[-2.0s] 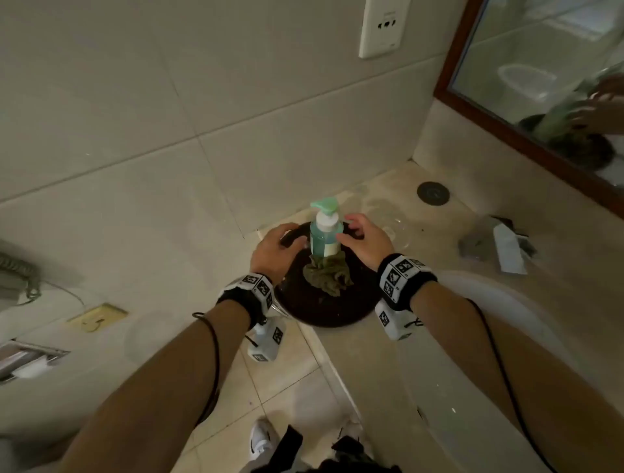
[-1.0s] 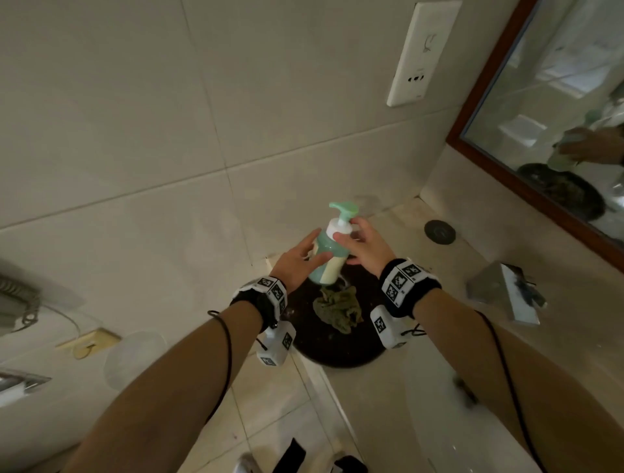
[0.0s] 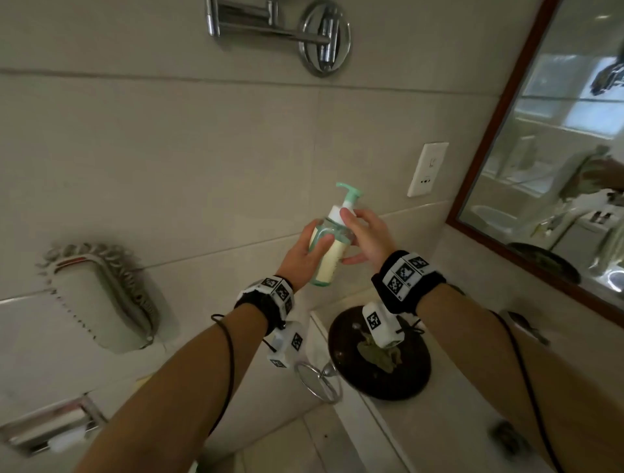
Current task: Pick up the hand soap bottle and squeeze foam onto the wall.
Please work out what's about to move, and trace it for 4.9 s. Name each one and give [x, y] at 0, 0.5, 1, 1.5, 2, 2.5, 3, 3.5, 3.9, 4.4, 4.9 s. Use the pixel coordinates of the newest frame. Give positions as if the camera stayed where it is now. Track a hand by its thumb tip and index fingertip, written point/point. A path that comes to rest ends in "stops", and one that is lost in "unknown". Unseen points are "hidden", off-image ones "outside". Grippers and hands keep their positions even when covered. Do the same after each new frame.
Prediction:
green pump hand soap bottle: [331, 245] [300, 240] [4, 230] hidden hidden outside outside outside outside hidden hidden
left hand: [331, 233]/[325, 221] [294, 217]/[283, 204] outside unknown
right hand: [341, 209]/[341, 216] [308, 189]/[300, 206] outside/[59, 32] unknown

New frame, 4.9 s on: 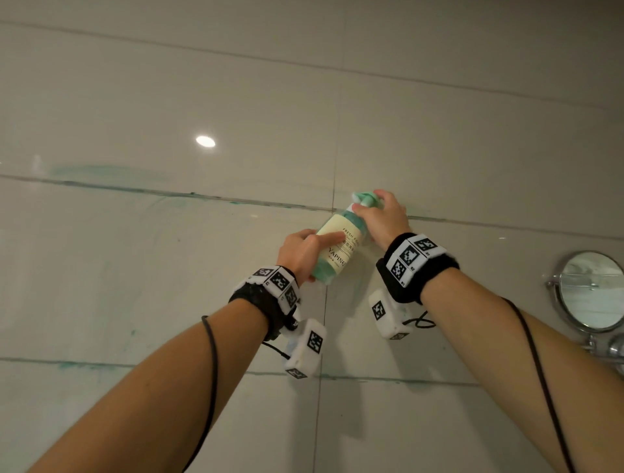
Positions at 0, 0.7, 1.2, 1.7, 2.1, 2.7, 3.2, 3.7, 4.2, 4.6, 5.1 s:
green pump hand soap bottle: [341, 240] [295, 236] [278, 235] [231, 229] [208, 229] [173, 224] [154, 224] [144, 220] [134, 220] [126, 222] [116, 223]
left hand: [340, 235]/[334, 237] [300, 249]/[280, 229] [279, 247]/[266, 231] [224, 233]/[215, 227] [199, 231]/[195, 225] [161, 228]/[154, 222] [139, 226]/[140, 228] [128, 220]/[131, 219] [131, 248]/[114, 215] [122, 249]/[110, 217] [102, 243]/[106, 215]
right hand: [355, 204]/[372, 190] [303, 202]/[323, 190] [285, 200]/[304, 188] [238, 193]/[260, 179] [212, 190]/[238, 179] [188, 188]/[200, 180] [160, 186]/[188, 168] [157, 186]/[180, 174] [132, 180]/[168, 169] [125, 186]/[164, 170] [125, 185]/[155, 174]

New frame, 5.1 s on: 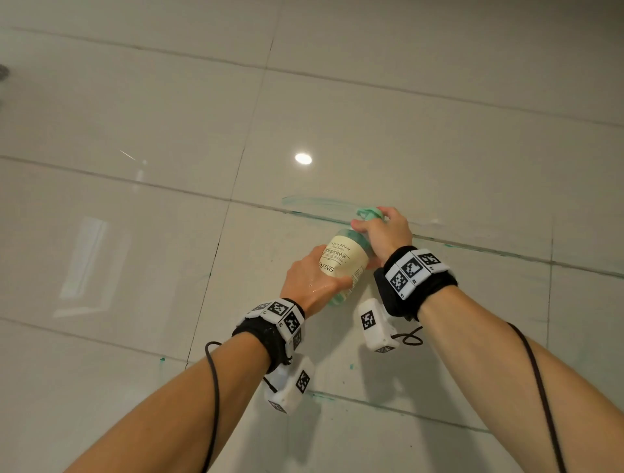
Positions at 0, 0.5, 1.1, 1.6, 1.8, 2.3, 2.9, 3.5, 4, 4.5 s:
green pump hand soap bottle: [345, 257] [332, 282] [314, 320] [314, 351] [310, 349] [312, 381] [309, 410] [334, 433] [345, 443] [383, 448]
left hand: [353, 281]/[337, 250] [338, 302]/[326, 275] [321, 340]/[313, 314] [319, 372]/[299, 353] [314, 371]/[293, 352] [319, 401]/[296, 383] [310, 431]/[293, 408] [341, 456]/[317, 437] [350, 465]/[328, 444] [388, 469]/[366, 450]
right hand: [354, 223]/[371, 211] [333, 242]/[352, 226] [320, 280]/[334, 266] [321, 307]/[339, 287] [323, 308]/[338, 292] [320, 333]/[339, 311] [326, 362]/[339, 348] [342, 384]/[362, 354] [359, 396]/[372, 378] [393, 397]/[410, 372]

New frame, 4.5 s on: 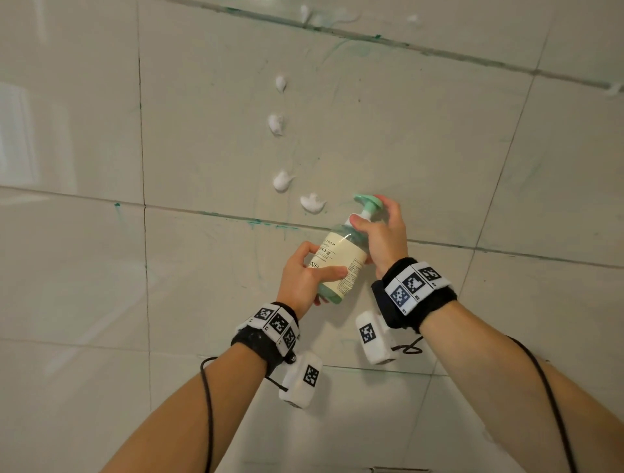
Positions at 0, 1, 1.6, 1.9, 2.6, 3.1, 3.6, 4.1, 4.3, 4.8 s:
green pump hand soap bottle: [340, 257] [413, 262] [434, 262] [458, 265] [483, 277] [501, 283] [561, 293] [564, 300] [544, 318] [482, 338]
left hand: [344, 271]/[326, 261] [414, 275]/[397, 266] [435, 274]/[418, 264] [456, 276]/[437, 268] [492, 288]/[464, 278] [501, 295]/[483, 285] [564, 303]/[543, 293] [572, 311]/[547, 302] [552, 327]/[526, 317] [487, 348]/[467, 336]
right hand: [352, 218]/[370, 196] [426, 221]/[442, 206] [447, 220]/[464, 205] [470, 228]/[491, 206] [496, 240]/[514, 220] [518, 249]/[529, 237] [581, 259]/[593, 244] [585, 266]/[592, 250] [563, 282]/[573, 266] [499, 310]/[512, 292]

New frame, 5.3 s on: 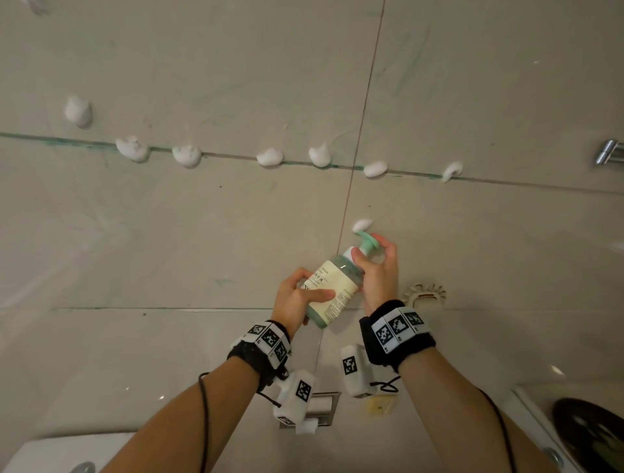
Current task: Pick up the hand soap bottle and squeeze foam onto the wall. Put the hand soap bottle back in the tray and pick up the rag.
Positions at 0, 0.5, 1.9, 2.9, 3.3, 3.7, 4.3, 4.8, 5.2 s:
green pump hand soap bottle: [333, 286] [256, 294] [84, 315] [54, 339] [139, 334] [281, 357] outside outside outside
left hand: [332, 296]/[320, 286] [260, 305]/[249, 294] [99, 322]/[108, 313] [66, 347]/[75, 335] [161, 363]/[147, 320] [286, 392]/[269, 342] outside/[533, 453] outside outside
right hand: [349, 249]/[366, 233] [272, 256]/[293, 233] [96, 269]/[122, 240] [76, 290]/[105, 264] [158, 289]/[185, 265] [298, 311]/[323, 293] [613, 446]/outside outside outside

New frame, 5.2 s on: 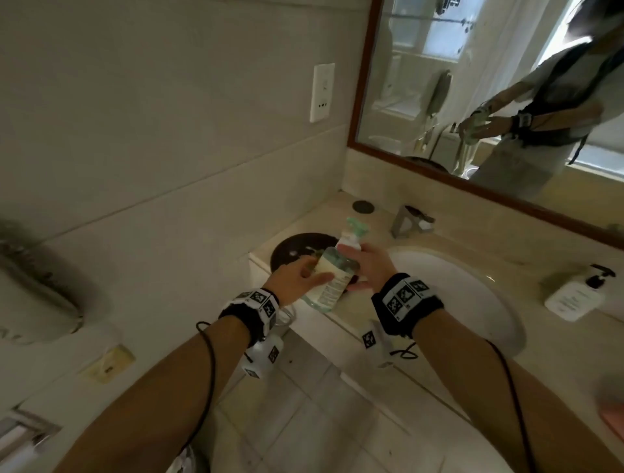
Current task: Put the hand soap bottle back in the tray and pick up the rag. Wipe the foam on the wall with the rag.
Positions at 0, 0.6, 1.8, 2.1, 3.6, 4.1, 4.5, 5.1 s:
green pump hand soap bottle: [332, 274] [374, 250] [310, 221] [307, 227] stops
olive green rag: [315, 263] [315, 263] [315, 263] [315, 263] [316, 263] [329, 248] [355, 246] [285, 281]
left hand: [333, 273]/[323, 262] [363, 255]/[346, 244] [296, 238]/[287, 233] [291, 240]/[284, 236] [305, 248]/[301, 244] [322, 237]/[322, 239] [349, 236]/[347, 242] [266, 266]/[262, 293]
right hand: [338, 250]/[339, 251] [370, 232]/[369, 230] [308, 218]/[315, 212] [304, 225]/[310, 215] [324, 262]/[321, 259] [335, 239]/[332, 241] [363, 233]/[358, 231] [286, 260]/[286, 267]

